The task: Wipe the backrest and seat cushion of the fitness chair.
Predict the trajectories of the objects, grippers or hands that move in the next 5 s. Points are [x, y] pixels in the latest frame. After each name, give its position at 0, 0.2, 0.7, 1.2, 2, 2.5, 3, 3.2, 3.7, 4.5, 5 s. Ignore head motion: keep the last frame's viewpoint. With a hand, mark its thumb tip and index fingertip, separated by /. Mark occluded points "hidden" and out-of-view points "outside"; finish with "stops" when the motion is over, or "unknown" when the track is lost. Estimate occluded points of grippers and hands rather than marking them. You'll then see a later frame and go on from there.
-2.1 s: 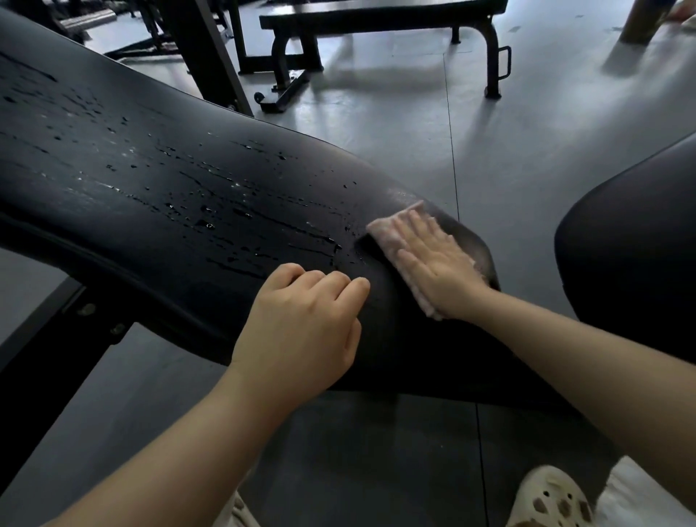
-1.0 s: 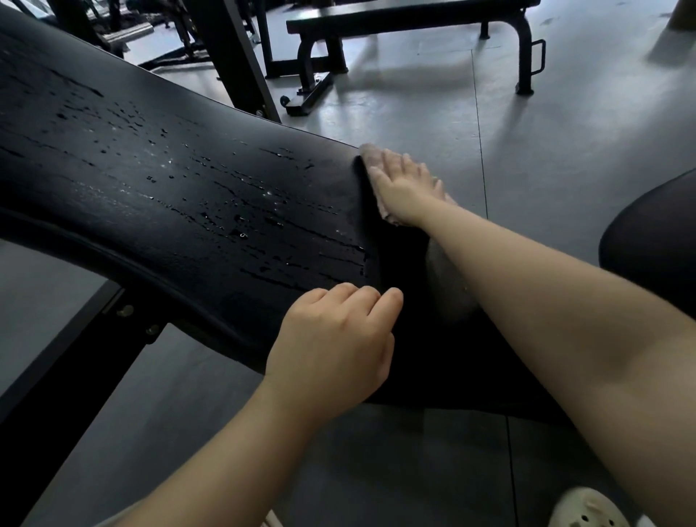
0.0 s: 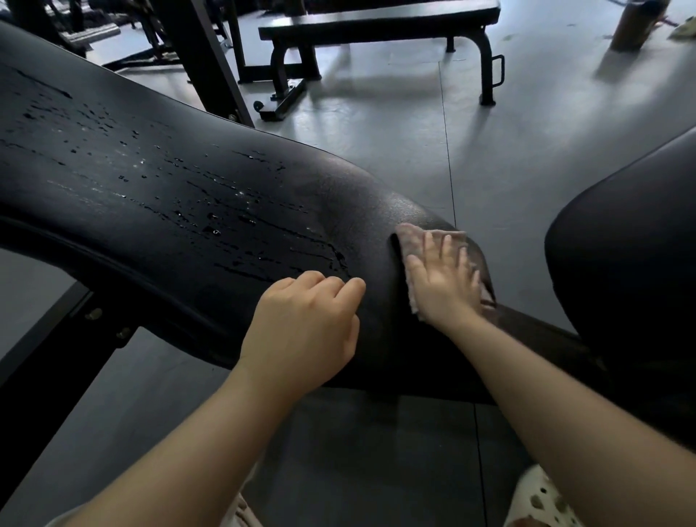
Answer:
pinkish-brown cleaning cloth: [440, 269] [392, 296] [400, 317] [331, 338] [219, 289] [294, 299] [215, 243] [344, 279] [241, 214] [323, 283] [277, 197]
left hand: [339, 305]/[343, 301] [338, 305]/[348, 293] [231, 311]/[184, 254] [224, 318]/[173, 243] [166, 234]/[147, 194] [376, 301]/[325, 246] [288, 230]/[252, 189] [403, 287]/[378, 236] [307, 212]/[267, 172] [388, 289]/[356, 240] [335, 199]/[302, 163]
right hand: [410, 256]/[430, 228] [353, 284]/[367, 243] [358, 295]/[388, 259] [301, 345]/[295, 279] [220, 268]/[190, 233] [354, 244]/[333, 214] [363, 236]/[343, 209] [371, 236]/[343, 209] [379, 232]/[344, 208] [391, 235]/[345, 213] [392, 231]/[345, 213]

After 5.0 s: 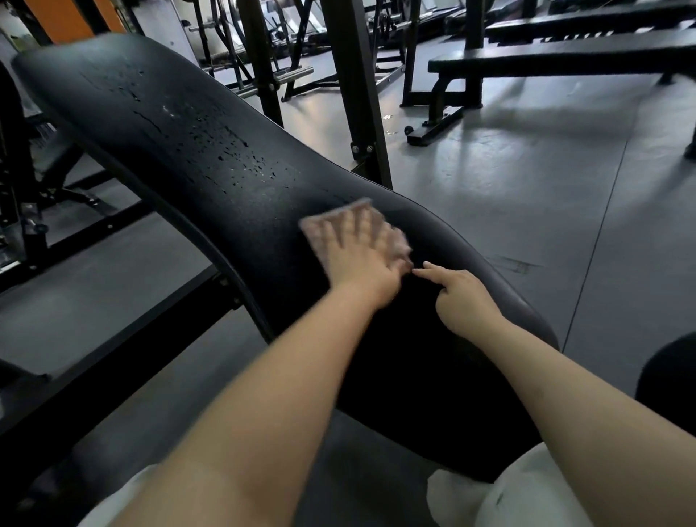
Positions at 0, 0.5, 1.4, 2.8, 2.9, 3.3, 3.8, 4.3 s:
pinkish-brown cleaning cloth: [355, 239] [282, 211] [364, 262] [423, 225] [424, 225] [347, 236] [383, 276] [346, 197]
left hand: [402, 252]/[385, 214] [338, 217]/[316, 184] [270, 254]/[274, 248] [262, 252]/[273, 244] [262, 250]/[274, 244] [264, 254]/[273, 248] [259, 255]/[270, 252] [266, 256]/[277, 252]
right hand: [449, 296]/[410, 266] [454, 290]/[417, 272] [321, 256]/[339, 216] [398, 200]/[414, 189] [400, 199]/[420, 189] [318, 224]/[322, 195] [350, 260]/[374, 234] [315, 188]/[326, 163]

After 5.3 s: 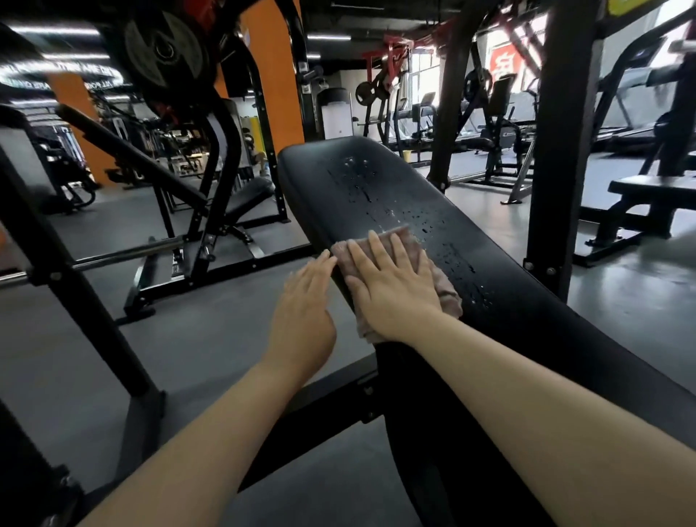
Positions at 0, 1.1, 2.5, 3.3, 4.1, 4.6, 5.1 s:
pinkish-brown cleaning cloth: [394, 283] [451, 299] [555, 333] [510, 291] [471, 254] [396, 278] [340, 225]
left hand: [308, 304]/[329, 253] [385, 321]/[389, 312] [385, 325]/[396, 310] [385, 327]/[395, 312] [394, 325]/[397, 310] [343, 284]/[343, 265] [316, 217]/[310, 189]
right hand: [349, 272]/[349, 235] [412, 293]/[412, 254] [516, 322]/[509, 280] [476, 272]/[476, 242] [439, 237]/[444, 212] [353, 286]/[338, 247] [346, 208]/[341, 183]

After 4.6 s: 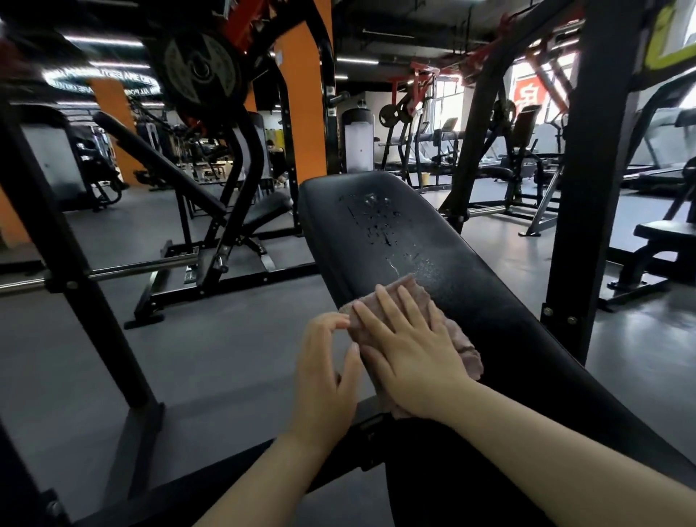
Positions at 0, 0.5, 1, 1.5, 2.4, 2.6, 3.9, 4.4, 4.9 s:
pinkish-brown cleaning cloth: [411, 337] [356, 271] [326, 204] [338, 233] [344, 184] [333, 190] [454, 301] [469, 263] [452, 243]
left hand: [355, 341]/[356, 320] [332, 262]/[328, 232] [347, 205]/[330, 183] [361, 244]/[351, 217] [353, 180]/[343, 165] [351, 188]/[342, 170] [395, 277]/[398, 279] [373, 283]/[381, 284] [370, 282]/[380, 283]
right hand: [365, 343]/[352, 294] [364, 254]/[360, 226] [416, 258]/[405, 255] [415, 257]/[406, 256] [416, 257]/[404, 254] [417, 257]/[404, 254] [414, 302]/[434, 274] [434, 257]/[449, 231] [414, 244]/[424, 219]

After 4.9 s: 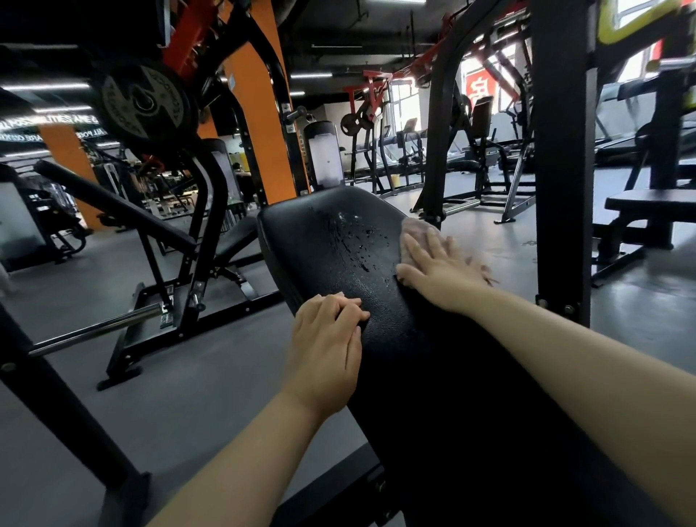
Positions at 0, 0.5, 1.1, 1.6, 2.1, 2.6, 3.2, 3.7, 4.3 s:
pinkish-brown cleaning cloth: [437, 256] [426, 272] [375, 291] [428, 260] [522, 344] [463, 328] [386, 359] [381, 228] [399, 231]
left hand: [350, 322]/[363, 319] [348, 321]/[362, 317] [346, 323]/[339, 269] [351, 324]/[347, 282] [354, 327]/[346, 283] [354, 325]/[348, 281] [309, 302]/[320, 271] [306, 261]/[314, 256] [314, 248]/[319, 256]
right hand: [395, 264]/[401, 233] [391, 283]/[389, 246] [339, 314]/[321, 275] [403, 265]/[399, 236] [483, 349]/[477, 306] [423, 348]/[414, 296] [338, 388]/[322, 323] [351, 235]/[354, 207] [369, 237]/[374, 209]

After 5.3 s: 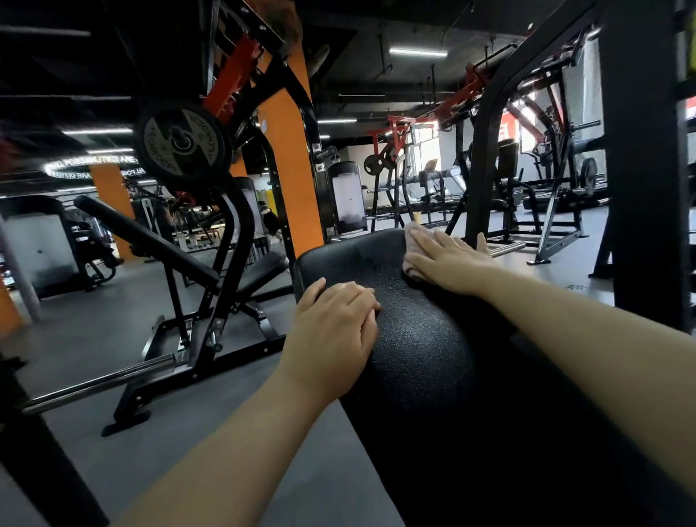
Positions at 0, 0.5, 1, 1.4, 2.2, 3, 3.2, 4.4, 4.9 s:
pinkish-brown cleaning cloth: [435, 254] [413, 261] [360, 255] [388, 245] [346, 263] [339, 267] [361, 263] [391, 280] [410, 378]
left hand: [367, 307]/[372, 314] [339, 307]/[327, 304] [335, 308]/[316, 288] [331, 308]/[315, 277] [312, 297]/[296, 263] [370, 256]/[335, 233] [399, 252]/[369, 227] [429, 276]/[404, 244] [472, 391]/[439, 328]
right hand: [406, 255]/[412, 227] [377, 272]/[375, 238] [330, 267]/[323, 237] [347, 253]/[348, 228] [304, 274]/[300, 245] [459, 326]/[448, 290] [463, 320]/[451, 288] [518, 311]/[500, 288] [508, 314]/[490, 291]

